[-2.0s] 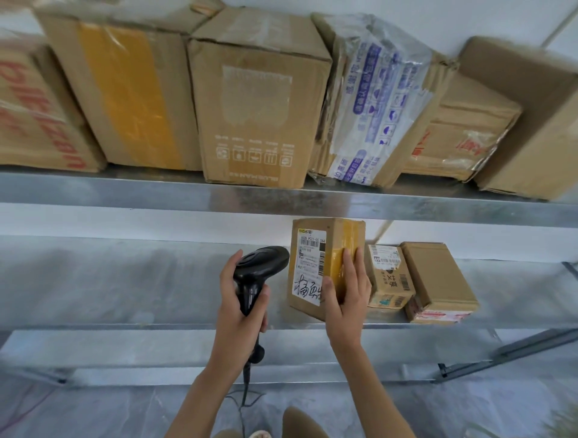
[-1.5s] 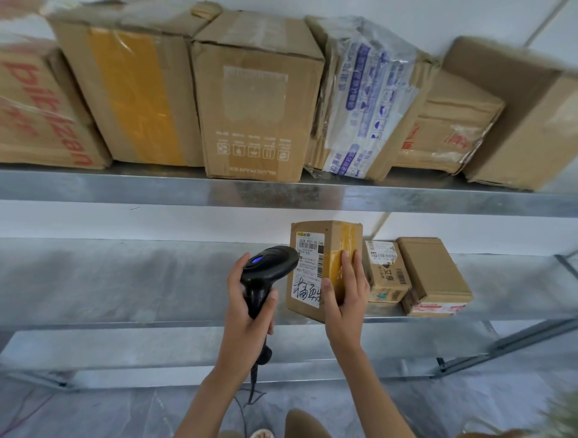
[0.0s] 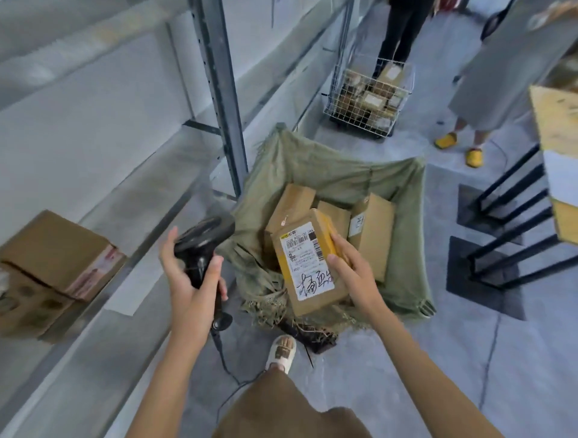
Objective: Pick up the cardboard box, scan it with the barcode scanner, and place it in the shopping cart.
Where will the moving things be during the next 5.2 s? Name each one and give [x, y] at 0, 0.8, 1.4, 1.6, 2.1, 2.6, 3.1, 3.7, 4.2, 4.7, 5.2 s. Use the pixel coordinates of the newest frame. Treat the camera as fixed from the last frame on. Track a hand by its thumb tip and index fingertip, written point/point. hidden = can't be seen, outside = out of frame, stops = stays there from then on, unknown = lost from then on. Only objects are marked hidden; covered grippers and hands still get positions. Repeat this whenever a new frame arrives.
black barcode scanner: [201, 251] [223, 197] [226, 199] [222, 202] [224, 206] [216, 216] [100, 307] outside outside outside outside
cardboard box with yellow tape: [312, 262] [284, 258] [284, 253] [283, 252] [288, 253] [288, 250] [294, 241] [294, 241] [294, 241] hidden hidden
small printed cardboard box with white label: [25, 305] [25, 305] [25, 305] [25, 305] [25, 305] [25, 305] [25, 305] [25, 305] [3, 296] outside outside
left hand: [215, 257]/[183, 227] [232, 206]/[211, 175] [234, 210]/[215, 178] [231, 212]/[211, 180] [233, 216]/[213, 186] [227, 226]/[204, 193] [125, 312]/[68, 288] outside outside outside outside
right hand: [325, 257]/[328, 233] [290, 258]/[279, 241] [288, 264]/[276, 238] [285, 255]/[275, 232] [292, 259]/[283, 232] [278, 257]/[276, 229] [201, 251]/[198, 214] outside outside outside outside

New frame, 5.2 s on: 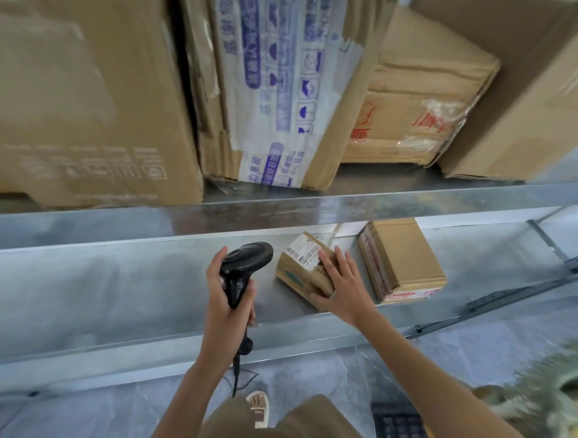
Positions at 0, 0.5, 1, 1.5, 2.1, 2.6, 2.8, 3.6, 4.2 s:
black barcode scanner: [240, 272] [241, 275] [239, 272] [249, 270] [262, 260] [243, 294] [241, 301] [240, 309] [238, 313]
small printed cardboard box with white label: [307, 269] [306, 268] [313, 256] [312, 253] [325, 250] [314, 279] [311, 286] [304, 291] [302, 287]
left hand: [250, 282]/[231, 250] [251, 285]/[233, 252] [248, 284]/[230, 249] [259, 285]/[236, 250] [273, 280]/[255, 235] [222, 305]/[253, 277] [225, 306]/[250, 286] [218, 316]/[248, 295] [220, 319]/[246, 296]
right hand: [309, 293]/[323, 249] [300, 295]/[318, 255] [301, 285]/[327, 247] [305, 277]/[328, 242] [318, 276]/[331, 233] [339, 310]/[316, 256] [334, 318]/[306, 262] [326, 318]/[297, 265] [317, 328]/[301, 264]

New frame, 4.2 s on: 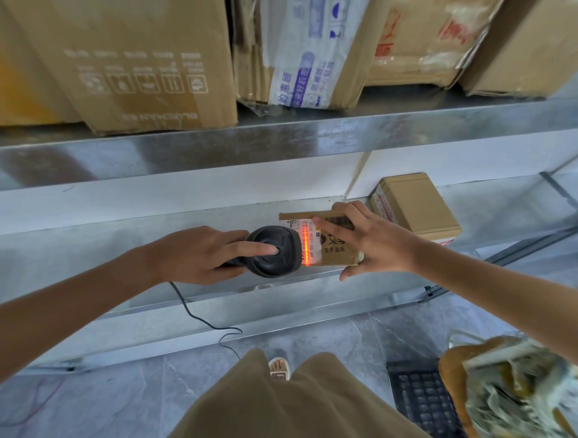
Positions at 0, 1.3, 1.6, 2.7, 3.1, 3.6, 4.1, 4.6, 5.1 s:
black barcode scanner: [267, 254] [274, 252] [279, 252] [283, 225] [286, 229] [296, 225] [292, 221] [295, 219] [404, 246]
small printed cardboard box with white label: [322, 239] [328, 245] [331, 245] [321, 241] [324, 234] [362, 195] [360, 192] [366, 193] [512, 252]
left hand: [251, 260]/[274, 238] [254, 259]/[282, 237] [263, 255]/[289, 236] [288, 232]/[279, 198] [294, 238]/[281, 204] [302, 244]/[286, 201] [299, 244]/[282, 201] [301, 244]/[286, 199] [405, 272]/[403, 221]
right hand: [339, 275]/[320, 217] [345, 275]/[321, 221] [346, 275]/[324, 220] [326, 241]/[343, 234] [304, 255]/[341, 224] [331, 221]/[392, 187] [329, 218]/[388, 184] [332, 220]/[395, 185] [424, 269]/[536, 252]

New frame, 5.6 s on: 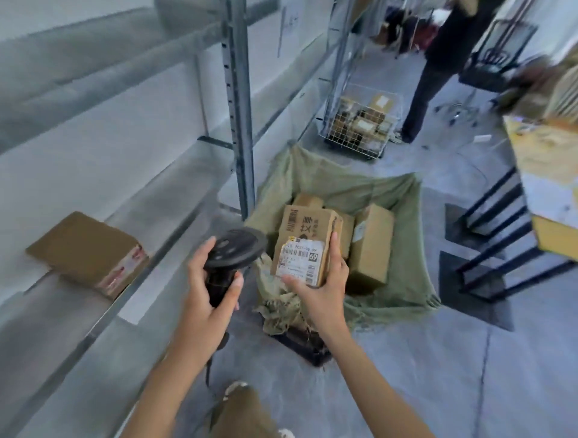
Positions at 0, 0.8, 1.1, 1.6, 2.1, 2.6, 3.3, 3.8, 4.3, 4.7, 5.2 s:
black barcode scanner: [227, 261] [325, 173] [329, 168] [321, 166] [315, 168] [256, 212] outside outside outside outside [2, 291]
small printed cardboard box with white label: [307, 245] [385, 211] [374, 200] [351, 194] [351, 196] [348, 202] stops
cardboard box with red and white tape: [88, 254] [88, 254] [88, 254] [88, 254] [88, 254] [88, 254] [88, 254] [88, 254] [86, 253] [95, 247] [97, 241]
left hand: [241, 280]/[217, 245] [328, 185]/[325, 155] [331, 180]/[331, 150] [324, 177]/[322, 150] [317, 179]/[316, 150] [266, 223]/[245, 189] outside outside [3, 319]/outside [18, 302]/outside [29, 288]/outside
right hand: [282, 278]/[335, 233] [368, 224]/[406, 209] [358, 208]/[391, 199] [342, 198]/[362, 187] [342, 202]/[357, 191] [302, 193]/[307, 165] [72, 331]/[60, 275] [67, 300]/[69, 249] [56, 280]/[63, 234] [98, 237]/[95, 229] [69, 258]/[77, 217]

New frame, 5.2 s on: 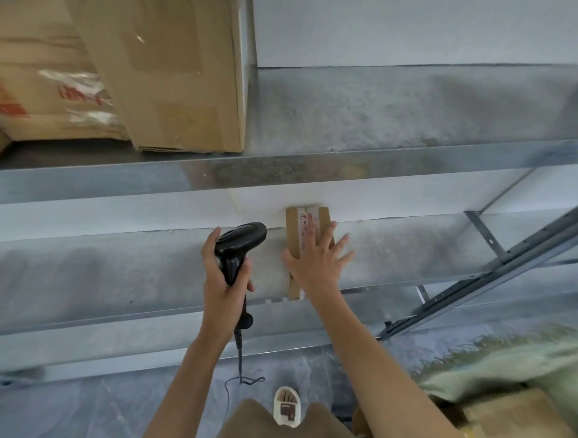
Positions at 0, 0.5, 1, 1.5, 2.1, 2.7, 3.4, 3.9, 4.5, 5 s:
black barcode scanner: [235, 252] [243, 245] [256, 269] [263, 290] [263, 300] [433, 437] outside outside outside outside
cardboard box with red and white tape: [309, 250] [313, 239] [330, 236] [336, 243] [354, 271] outside outside outside outside hidden
left hand: [246, 262]/[222, 228] [255, 255]/[230, 219] [268, 288]/[243, 245] [274, 311]/[254, 265] [274, 321]/[256, 276] outside/[452, 417] outside outside outside outside
right hand: [284, 247]/[315, 219] [316, 246]/[333, 215] [334, 250]/[360, 218] [337, 254]/[364, 224] [353, 279]/[386, 249] outside outside outside outside outside

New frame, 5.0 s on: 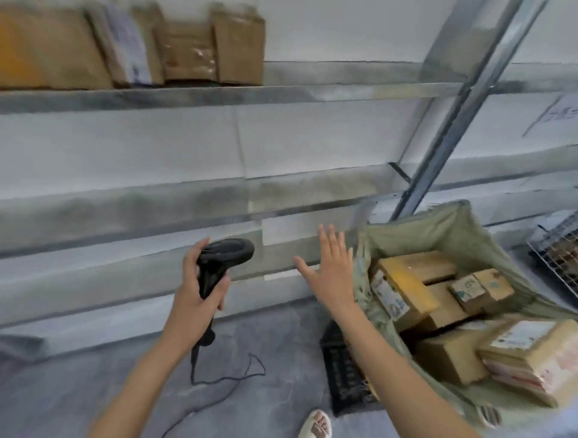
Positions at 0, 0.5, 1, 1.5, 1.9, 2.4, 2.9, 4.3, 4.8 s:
black barcode scanner: [218, 265] outside outside outside outside outside outside outside outside
left hand: [225, 276]/[212, 239] outside outside outside outside outside outside outside outside
right hand: [296, 256]/[323, 225] outside/[14, 295] outside outside outside outside outside outside outside

